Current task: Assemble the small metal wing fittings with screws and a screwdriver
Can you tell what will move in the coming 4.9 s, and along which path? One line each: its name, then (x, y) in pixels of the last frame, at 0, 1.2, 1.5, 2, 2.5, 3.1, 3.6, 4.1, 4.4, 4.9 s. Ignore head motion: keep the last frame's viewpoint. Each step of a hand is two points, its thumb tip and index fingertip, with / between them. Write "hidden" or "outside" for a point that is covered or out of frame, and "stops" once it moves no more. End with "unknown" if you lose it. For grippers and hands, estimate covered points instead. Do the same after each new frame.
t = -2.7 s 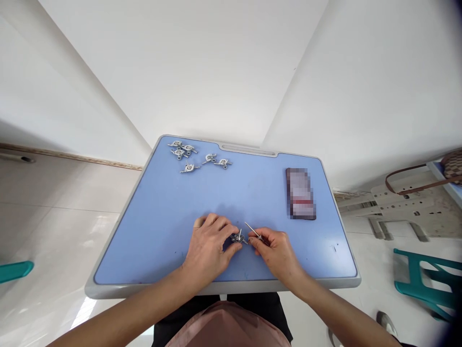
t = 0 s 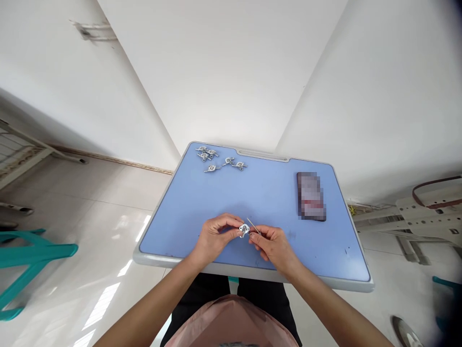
small metal wing fitting: (245, 229) (240, 247) (237, 247) (236, 245) (237, 240) (239, 236) (242, 224) (242, 219) stops
small clear-handled screwdriver: (258, 230) (253, 242) (252, 242) (252, 243) (253, 238) (257, 231) (254, 220) (252, 210) (253, 209) (261, 212)
left hand: (244, 231)/(244, 229) (236, 245)/(231, 241) (232, 248)/(228, 240) (231, 245)/(228, 238) (230, 237)/(230, 231) (233, 236)/(233, 228) (238, 225)/(239, 225) (237, 219)/(238, 223) (236, 221)/(237, 222) (240, 222)/(246, 214)
right hand: (250, 233)/(246, 234) (242, 250)/(245, 256) (240, 251)/(243, 256) (242, 251)/(242, 256) (245, 246)/(244, 252) (248, 238)/(245, 241) (250, 224)/(248, 231) (251, 212)/(252, 215) (250, 212)/(250, 208) (259, 213)/(258, 210)

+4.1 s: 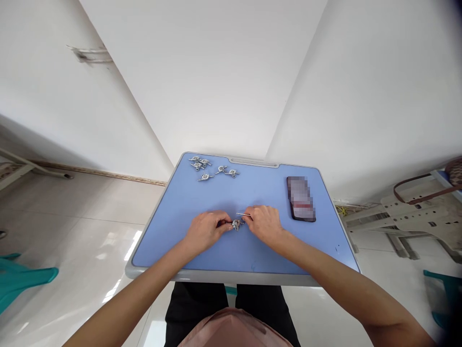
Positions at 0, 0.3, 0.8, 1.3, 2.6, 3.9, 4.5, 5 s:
small clear-handled screwdriver: (246, 215) (247, 214) (254, 216) (256, 220) (247, 216) (246, 211) (239, 216) (241, 214)
left hand: (232, 225)/(232, 228) (231, 226)/(231, 227) (235, 227)/(240, 219) (233, 236)/(236, 220) (236, 225)/(234, 221) (231, 220)/(237, 218) (230, 222)/(238, 217) (230, 218)/(238, 217)
right hand: (245, 216)/(246, 220) (244, 217)/(244, 213) (252, 216)/(252, 214) (257, 219)/(255, 220) (249, 215)/(245, 217) (249, 212)/(246, 213) (244, 214)/(240, 214) (245, 211)/(239, 214)

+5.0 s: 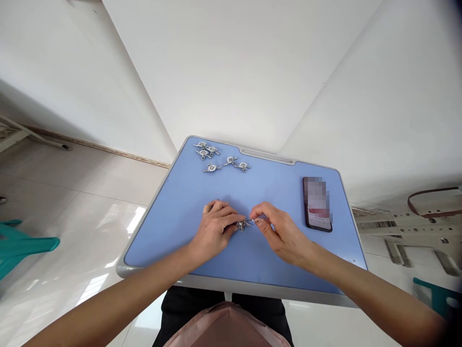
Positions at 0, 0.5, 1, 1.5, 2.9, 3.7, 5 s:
left hand: (238, 221)/(246, 220) (236, 220)/(244, 221) (239, 227)/(242, 221) (237, 226)/(241, 211) (234, 222)/(235, 225) (234, 226)/(236, 220) (229, 217)/(234, 221)
right hand: (258, 218)/(251, 220) (259, 219)/(251, 214) (270, 222)/(259, 214) (247, 224)/(247, 223) (247, 224)/(247, 232) (270, 213)/(264, 212) (238, 220)/(240, 223)

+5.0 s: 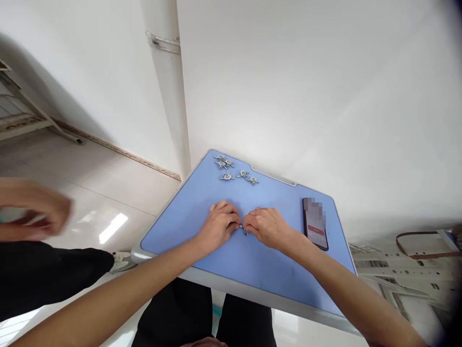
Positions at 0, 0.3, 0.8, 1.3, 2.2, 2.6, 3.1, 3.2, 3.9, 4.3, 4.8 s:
small clear-handled screwdriver: hidden hidden hidden (283, 255) (286, 259) (288, 260) (288, 262) (288, 262) (288, 265) hidden hidden
tiny metal screw: hidden hidden (246, 216) (251, 219) (259, 224) hidden hidden hidden hidden hidden hidden
left hand: (238, 222)/(242, 226) (239, 223)/(242, 226) (243, 234)/(243, 225) (243, 229)/(243, 227) (244, 231)/(244, 226) (245, 226)/(246, 229) (242, 226)/(246, 229) (243, 226)/(245, 229) (243, 229)/(246, 227) (243, 228)/(245, 228) (245, 225)/(245, 227)
right hand: (246, 225)/(247, 229) (247, 224)/(248, 228) (249, 217)/(252, 221) (252, 231)/(255, 233) (259, 223)/(259, 227) (252, 232)/(253, 236) (252, 232)/(251, 236) (253, 229)/(252, 234) (258, 233)/(256, 237) (253, 224)/(251, 230) (251, 223)/(250, 229)

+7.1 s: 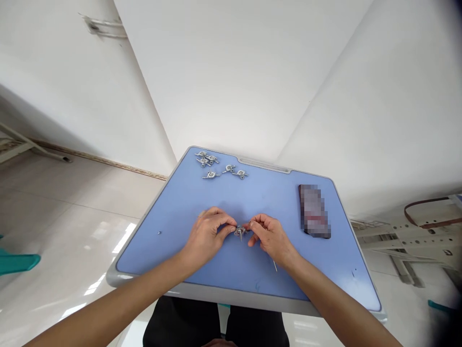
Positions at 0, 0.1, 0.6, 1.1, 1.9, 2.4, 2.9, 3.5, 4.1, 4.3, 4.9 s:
small clear-handled screwdriver: (274, 261) (275, 261) (277, 266) hidden hidden (285, 240) (270, 244) (257, 229) (251, 226) stops
left hand: (232, 225)/(236, 229) (229, 225)/(235, 228) (238, 231)/(236, 228) (238, 231)/(238, 230) (238, 233)/(241, 231) (236, 237)/(242, 229) (238, 238)/(241, 232) (237, 233)/(240, 232) stops
right hand: (249, 223)/(250, 228) (251, 223)/(251, 227) (252, 232)/(251, 233) (246, 232)/(243, 233) (251, 233)/(243, 236) (283, 220)/(272, 207) (270, 249)/(269, 242) (264, 227)/(258, 230) (253, 226)/(251, 229) (252, 224)/(249, 221) (252, 228)/(245, 222)

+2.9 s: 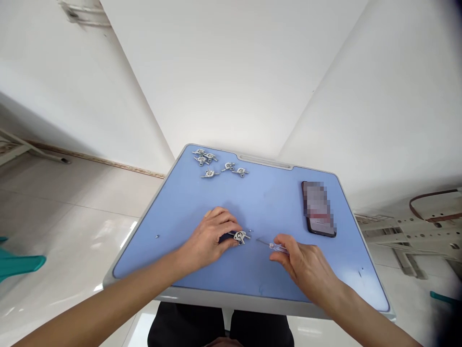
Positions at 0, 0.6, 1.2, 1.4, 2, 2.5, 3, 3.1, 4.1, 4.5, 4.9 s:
small clear-handled screwdriver: (274, 246) (259, 231) (253, 228) (251, 227) (250, 227) (252, 227) (254, 226) (254, 226) (257, 229) (253, 230) (254, 233)
right hand: (273, 252)/(272, 243) (266, 229)/(260, 231) (254, 228)/(252, 231) (253, 226)/(250, 223) (254, 230)/(246, 225) (258, 228)/(246, 221) (261, 229)/(248, 218) (262, 229)/(249, 217) (260, 233)/(248, 228) (258, 234)/(241, 224) (259, 238)/(239, 233)

